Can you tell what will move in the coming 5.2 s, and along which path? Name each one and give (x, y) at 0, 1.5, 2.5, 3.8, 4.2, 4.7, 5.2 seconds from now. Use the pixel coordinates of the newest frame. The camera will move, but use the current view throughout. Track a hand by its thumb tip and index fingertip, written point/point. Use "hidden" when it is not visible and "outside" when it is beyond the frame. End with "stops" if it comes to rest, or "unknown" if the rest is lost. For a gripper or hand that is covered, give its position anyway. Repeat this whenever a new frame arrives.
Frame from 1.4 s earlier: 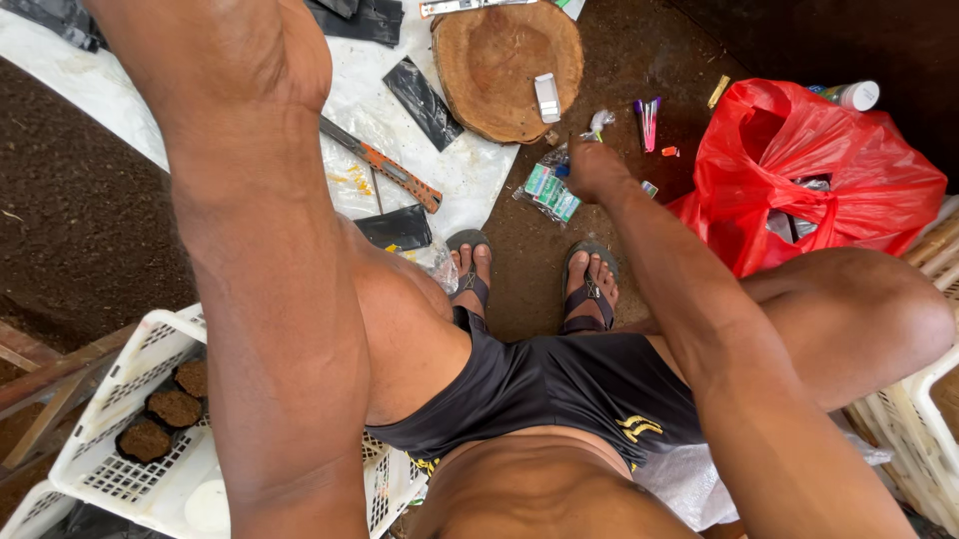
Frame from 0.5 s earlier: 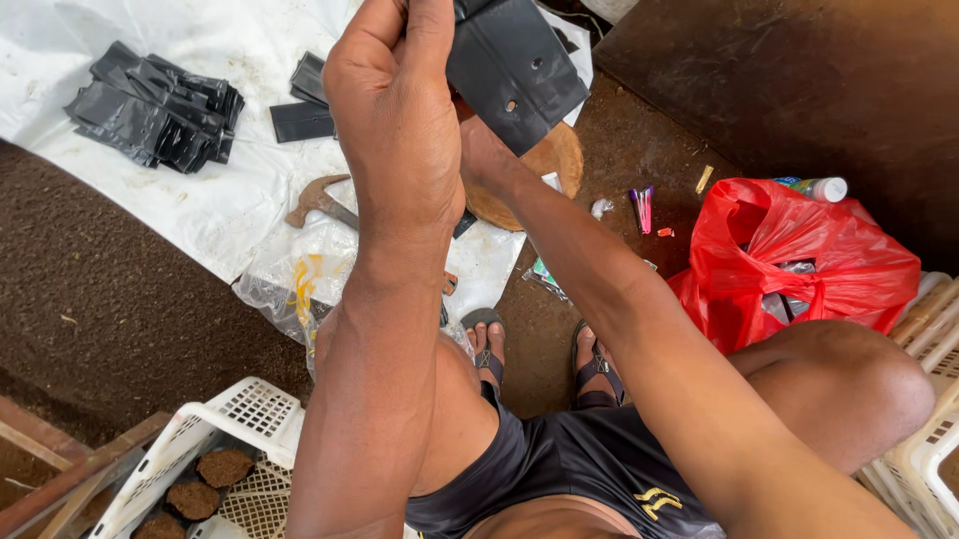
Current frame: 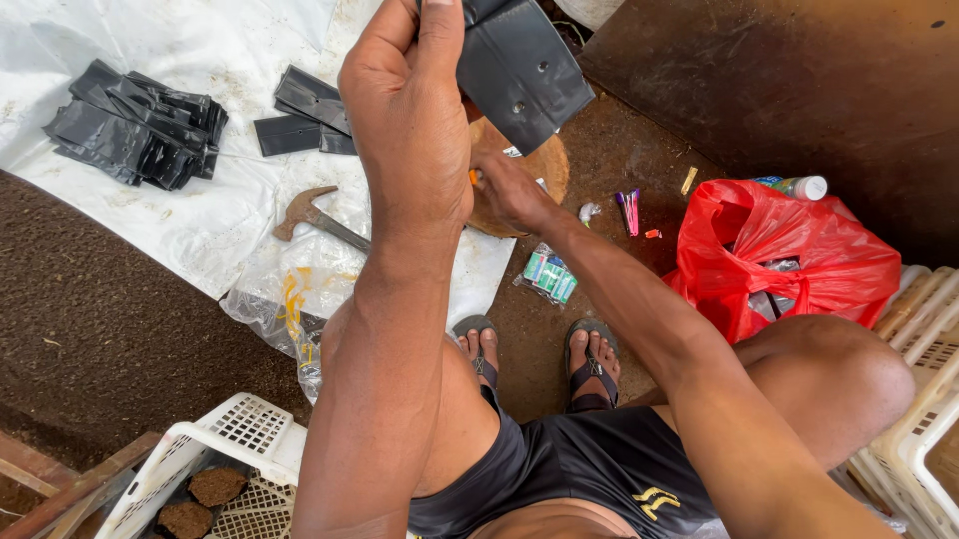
stack of black plastic seedling bags: (509, 52) (513, 31) (524, 10) (653, 59) (657, 60) (659, 67) (666, 75)
metal stapler with orange tips: (479, 175) (518, 150) (566, 133) (713, 176) (714, 190) (710, 199) (701, 201)
left hand: outside/(480, 19) outside/(497, 20) outside/(517, 8) (679, 122)/(660, 62) (680, 122)/(663, 61) (680, 127)/(666, 66) (687, 137)/(674, 73)
right hand: (483, 180)/(467, 165) (515, 157)/(536, 152) (541, 145)/(554, 116) (676, 190)/(695, 174) (732, 179)/(705, 161) (732, 197)/(687, 159) (720, 199)/(685, 168)

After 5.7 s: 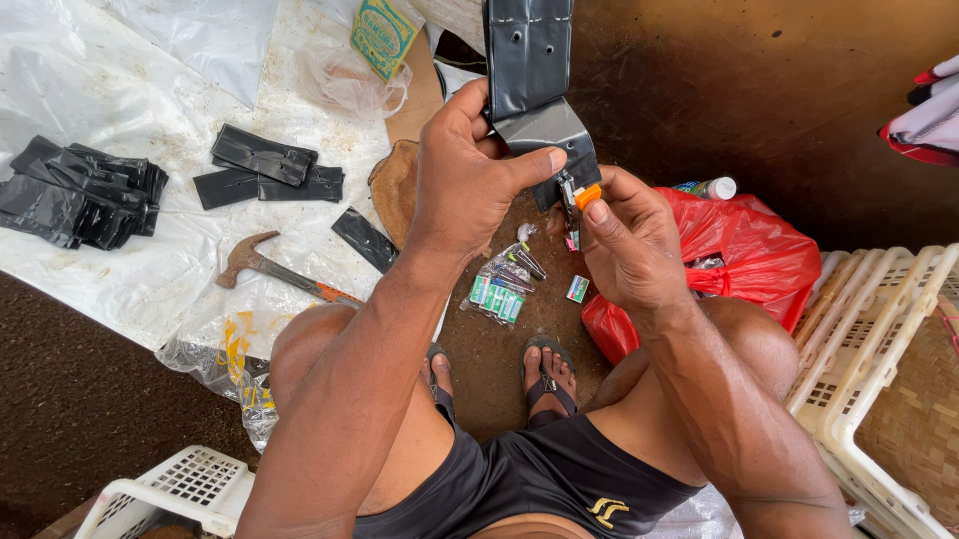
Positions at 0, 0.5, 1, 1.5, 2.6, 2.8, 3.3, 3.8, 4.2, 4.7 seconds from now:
stack of black plastic seedling bags: (535, 99) (544, 105) (527, 108) (533, 110) (531, 106) (529, 105) (531, 108) (555, 118) (547, 113) (544, 125)
metal stapler with orange tips: (575, 207) (583, 203) (598, 198) (593, 195) (563, 208) (566, 207) (562, 205) (665, 182) (658, 166) (653, 169)
left hand: (560, 153)/(542, 100) (565, 161)/(546, 101) (552, 160)/(533, 106) (557, 161)/(538, 111) (555, 149)/(538, 100) (553, 150)/(534, 104) (556, 153)/(537, 106) (541, 158)/(557, 115) (533, 114)/(549, 134) (537, 116)/(540, 137)
right hand: (595, 205)/(570, 183) (589, 199)/(577, 186) (618, 181)/(584, 172) (608, 183)/(585, 180) (582, 199)/(556, 183) (580, 199)/(558, 182) (569, 196)/(556, 177) (604, 176)/(600, 161) (593, 172)/(614, 146) (604, 164)/(608, 177)

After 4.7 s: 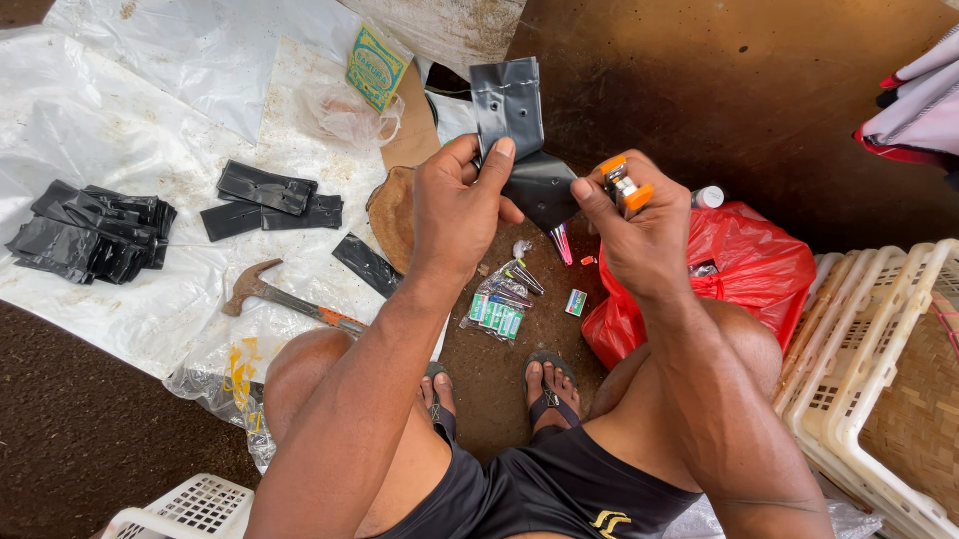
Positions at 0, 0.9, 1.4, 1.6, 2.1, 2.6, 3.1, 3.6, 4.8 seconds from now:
stack of black plastic seedling bags: (518, 150) (472, 123) (470, 121) (480, 129) (493, 136) stops
metal stapler with orange tips: (625, 186) (533, 225) (539, 221) (539, 226) (540, 224) (541, 220) (544, 217) (565, 213) (562, 210)
left hand: (510, 142)/(516, 161) (462, 116)/(475, 128) (452, 116)/(468, 119) (465, 116)/(480, 121) (478, 126)/(493, 132) (478, 127)/(493, 136) (482, 130)/(492, 142) (507, 155)/(494, 143) (513, 165)/(498, 142)
right hand: (579, 183)/(583, 195) (560, 204)/(525, 208) (562, 200)/(532, 201) (560, 201)/(526, 201) (555, 197)/(523, 198) (553, 193)/(528, 200) (547, 197)/(532, 204) (577, 182)/(544, 186) (566, 180)/(550, 188)

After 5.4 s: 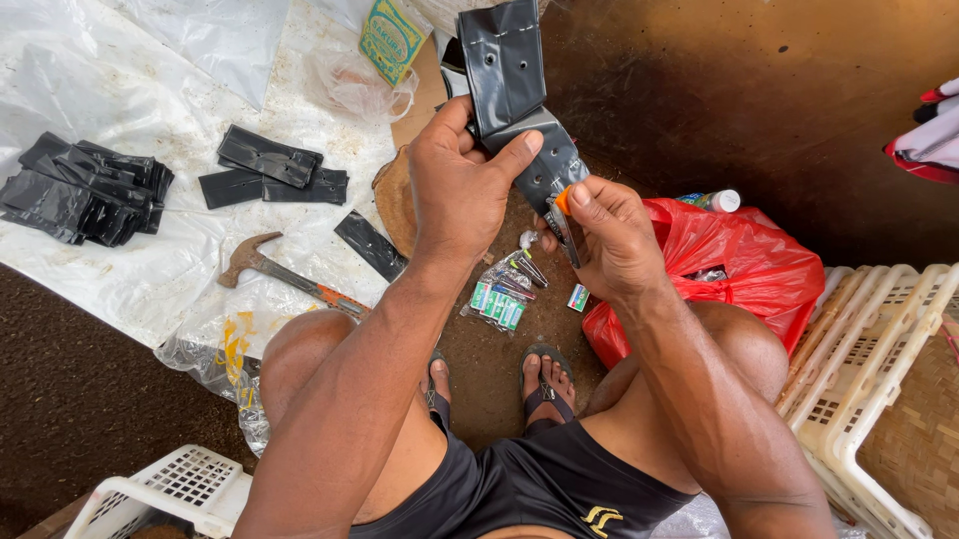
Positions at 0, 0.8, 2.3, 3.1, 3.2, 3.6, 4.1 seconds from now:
stack of black plastic seedling bags: (515, 112) (523, 112) (541, 129) (514, 109) (521, 113) (528, 117) (528, 118)
metal stapler with orange tips: (562, 220) (550, 209) (649, 175) (565, 215) stops
left hand: (534, 134)/(517, 111) (539, 140)/(522, 115) (525, 118)/(532, 128) (498, 97)/(510, 118) (505, 102)/(516, 117) (512, 107)/(523, 122) (511, 110)/(523, 123)
right hand: (582, 187)/(555, 200) (559, 187)/(543, 191) (603, 169)/(599, 188) (580, 193)/(556, 193) stops

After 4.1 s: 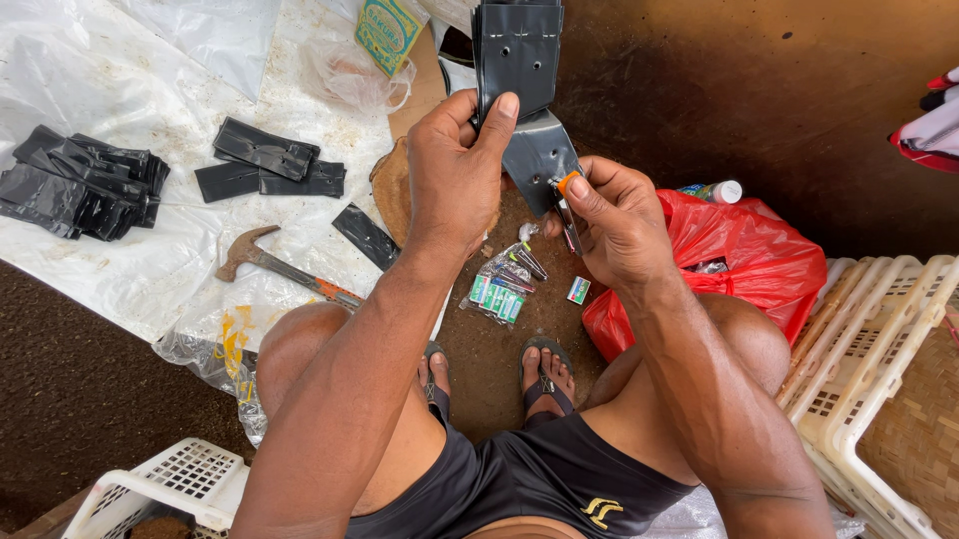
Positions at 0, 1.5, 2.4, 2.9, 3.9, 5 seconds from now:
stack of black plastic seedling bags: (526, 108) (523, 112) (520, 98) (524, 101) (536, 123) (496, 92)
metal stapler with orange tips: (566, 204) (584, 195) (559, 210) (553, 207) (633, 174) (555, 201)
left hand: (509, 99)/(521, 113) (510, 103)/(519, 116) (505, 93)/(517, 107) (511, 97)/(520, 111) (526, 113)/(534, 138) (481, 82)/(493, 99)
right hand: (575, 181)/(557, 186) (592, 171)/(569, 172) (572, 191)/(543, 181) (556, 190)/(540, 182) (573, 171)/(583, 176) (569, 183)/(548, 182)

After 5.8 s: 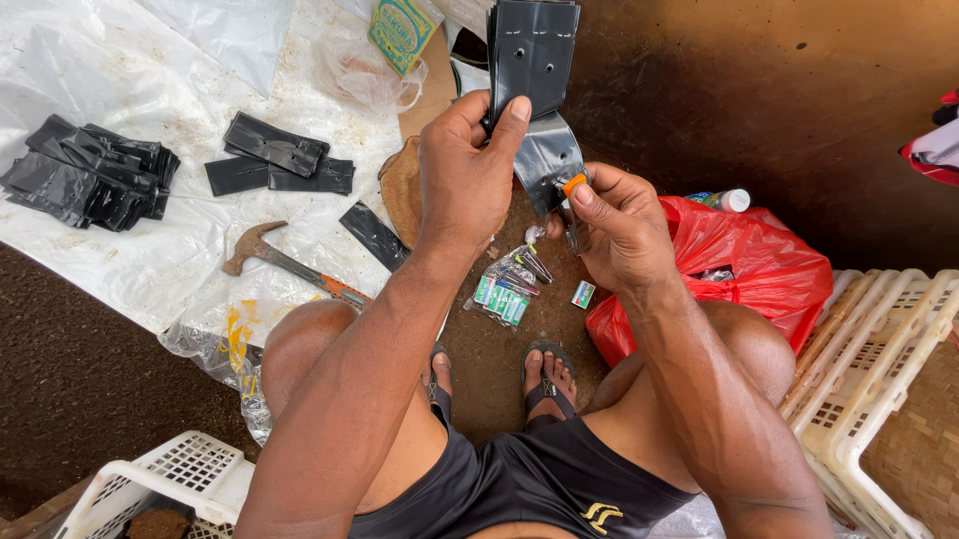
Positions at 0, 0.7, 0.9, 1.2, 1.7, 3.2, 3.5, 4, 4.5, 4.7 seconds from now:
stack of black plastic seedling bags: (536, 111) (535, 111) (537, 111) (540, 115) (525, 96) (540, 122) (546, 120) (504, 94) (531, 113) (532, 114)
metal stapler with orange tips: (571, 204) (591, 194) (592, 194) (596, 193) (566, 208) (642, 171) (648, 173) (560, 203) stops
left hand: (523, 103)/(531, 114) (523, 104)/(531, 115) (524, 106)/(532, 117) (528, 109)/(536, 122) (508, 92)/(518, 108) (532, 113)/(534, 143) (530, 113)/(533, 121) (488, 84)/(500, 92) (517, 101)/(525, 109) (518, 103)/(524, 113)
right hand: (580, 189)/(558, 181) (605, 175)/(575, 170) (604, 174)/(578, 169) (601, 174)/(584, 172) (577, 193)/(551, 181) (586, 162)/(592, 172) (599, 166)/(602, 180) (578, 181)/(553, 178) stops

